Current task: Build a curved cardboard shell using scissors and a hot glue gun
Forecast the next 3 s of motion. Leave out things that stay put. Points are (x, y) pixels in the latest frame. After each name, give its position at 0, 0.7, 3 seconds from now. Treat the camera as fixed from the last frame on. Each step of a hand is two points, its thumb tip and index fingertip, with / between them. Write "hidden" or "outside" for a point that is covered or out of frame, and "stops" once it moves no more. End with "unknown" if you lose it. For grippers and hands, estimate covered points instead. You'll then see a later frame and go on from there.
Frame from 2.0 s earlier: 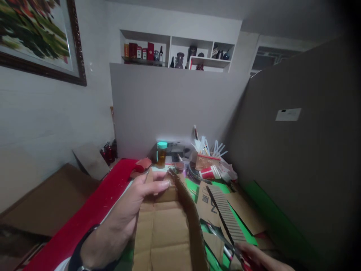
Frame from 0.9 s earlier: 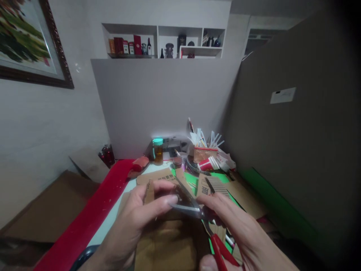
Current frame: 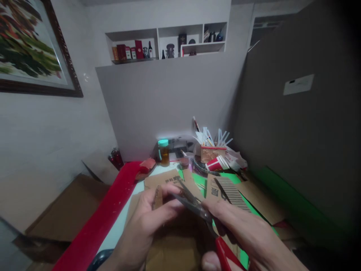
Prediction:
curved brown cardboard shell: (174, 242) (177, 243) outside
left hand: (188, 196)/(184, 197) (193, 201)/(194, 200) (137, 226)/(148, 234)

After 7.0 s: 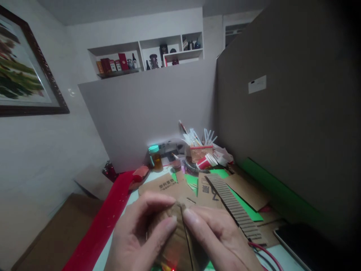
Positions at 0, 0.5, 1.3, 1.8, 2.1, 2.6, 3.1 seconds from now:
curved brown cardboard shell: (177, 241) (180, 242) (176, 227) (141, 206) (132, 211) (125, 259) outside
left hand: (176, 213)/(172, 206) (177, 216)/(175, 209) (163, 190)/(162, 181) (125, 169)/(126, 170) (124, 173)/(124, 172) (148, 198)/(154, 203) (157, 209)/(158, 230)

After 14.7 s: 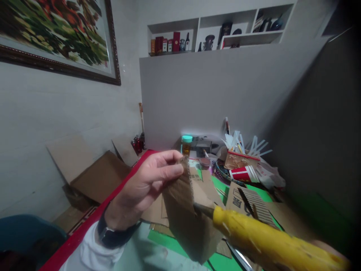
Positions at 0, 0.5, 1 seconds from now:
curved brown cardboard shell: (189, 218) (190, 215) (222, 224)
left hand: (188, 168)/(184, 170) (188, 164)/(185, 170) (213, 182)/(213, 187)

